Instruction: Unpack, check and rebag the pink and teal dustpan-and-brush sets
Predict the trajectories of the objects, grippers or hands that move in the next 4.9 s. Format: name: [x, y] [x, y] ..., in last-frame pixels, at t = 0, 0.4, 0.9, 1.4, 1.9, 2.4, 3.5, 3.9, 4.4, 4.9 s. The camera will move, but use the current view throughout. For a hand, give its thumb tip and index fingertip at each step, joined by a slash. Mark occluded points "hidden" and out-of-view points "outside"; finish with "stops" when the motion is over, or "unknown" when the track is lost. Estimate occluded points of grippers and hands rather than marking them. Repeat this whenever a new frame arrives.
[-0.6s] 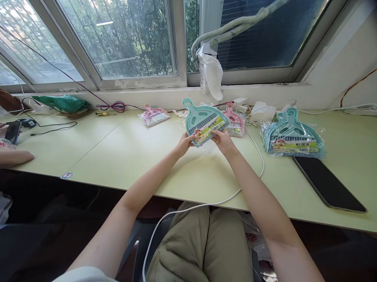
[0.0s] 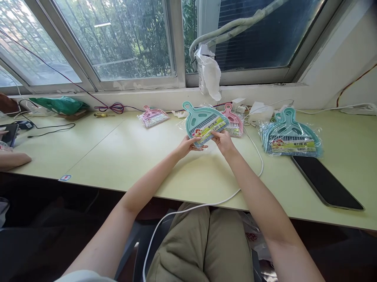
bagged teal dustpan-and-brush set: [204, 125] [205, 124] [205, 124] [205, 125] [204, 126] [193, 123] [199, 131] stops
left hand: [202, 139]/[203, 135] [203, 140]/[203, 136] [202, 140]/[202, 137] [202, 141]/[202, 137] [200, 141]/[200, 136] [187, 134]/[190, 131] [192, 143]/[195, 141] [192, 142]/[196, 140] [195, 142]/[196, 140] [198, 143]/[195, 139]
right hand: [210, 131]/[214, 127] [211, 132]/[215, 127] [211, 132]/[215, 128] [215, 130]/[215, 129] [220, 129]/[218, 128] [220, 131]/[222, 117] [215, 130]/[214, 132] stops

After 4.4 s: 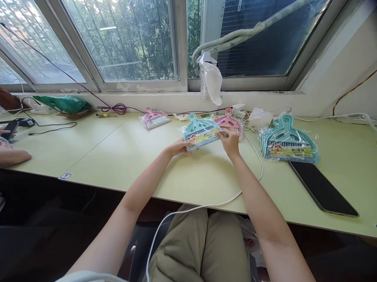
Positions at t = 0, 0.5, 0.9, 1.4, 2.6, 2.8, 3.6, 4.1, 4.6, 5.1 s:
bagged teal dustpan-and-brush set: [201, 132] [201, 134] [201, 131] [202, 132] [203, 127] [201, 127] [202, 126] [200, 124] stops
left hand: [196, 145]/[197, 142] [199, 146]/[196, 142] [197, 146]/[196, 138] [197, 147]/[195, 136] [193, 132]/[192, 132] [191, 132]/[189, 133] [197, 134]/[189, 134] [195, 134]/[186, 131] [189, 131]/[186, 132] [183, 130]/[184, 132]

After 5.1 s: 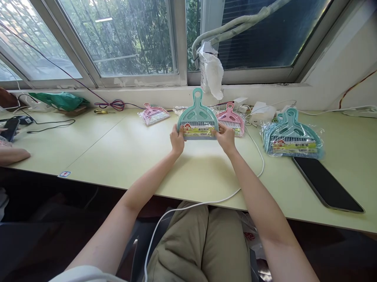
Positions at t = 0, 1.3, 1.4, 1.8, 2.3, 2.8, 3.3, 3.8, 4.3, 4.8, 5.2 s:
bagged teal dustpan-and-brush set: [198, 120] [199, 120] [198, 120] [198, 123] [197, 122] [197, 124] [202, 123] [202, 122] [199, 122] [204, 124] [205, 126]
left hand: [182, 126]/[184, 128] [181, 123]/[184, 129] [181, 122]/[183, 130] [181, 123]/[183, 130] [181, 123]/[182, 130] [192, 131]/[184, 129] [196, 132]/[187, 130] [194, 129]/[187, 130] [185, 124]/[184, 130] [194, 131]/[191, 132] [195, 134]/[192, 134]
right hand: [210, 129]/[210, 123] [210, 128]/[211, 124] [209, 129]/[210, 124] [208, 131]/[209, 127] [208, 130]/[209, 126] [209, 133]/[209, 129] [204, 131]/[218, 127] [208, 130]/[216, 126] [211, 127]/[212, 127] [216, 127]/[218, 125] [215, 129]/[218, 126]

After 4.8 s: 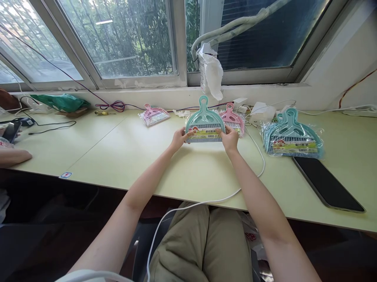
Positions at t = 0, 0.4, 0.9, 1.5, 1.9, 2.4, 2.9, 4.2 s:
bagged teal dustpan-and-brush set: [204, 125] [205, 127] [220, 122] [229, 122] [228, 122] stops
left hand: [194, 131]/[191, 132] [196, 135]/[192, 134] [206, 129]/[204, 130] [209, 128]/[211, 120] [219, 135]/[223, 133] [217, 136]/[223, 131] [214, 135]/[219, 128] [213, 134]/[220, 127]

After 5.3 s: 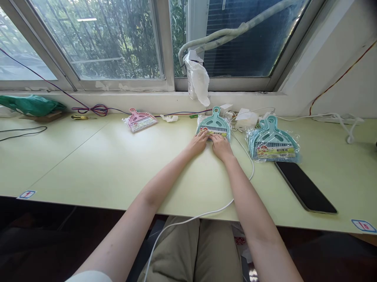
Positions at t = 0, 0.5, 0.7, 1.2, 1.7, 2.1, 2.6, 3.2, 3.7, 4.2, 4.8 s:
right hand: [214, 142]/[209, 136] [215, 143]/[210, 136] [217, 142]/[213, 135] [221, 142]/[219, 134] [219, 143]/[218, 135] [219, 143]/[217, 135] [219, 143]/[217, 135] [218, 143]/[217, 135] [219, 143]/[216, 135] [216, 143]/[211, 136] [219, 142]/[218, 136]

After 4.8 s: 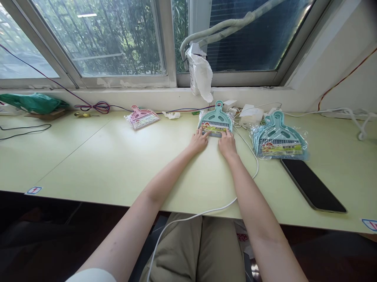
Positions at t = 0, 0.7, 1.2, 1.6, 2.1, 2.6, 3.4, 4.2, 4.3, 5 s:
right hand: [222, 139]/[221, 132] [222, 139]/[220, 132] [222, 139]/[221, 132] [219, 139]/[216, 132] [218, 139]/[213, 133] stops

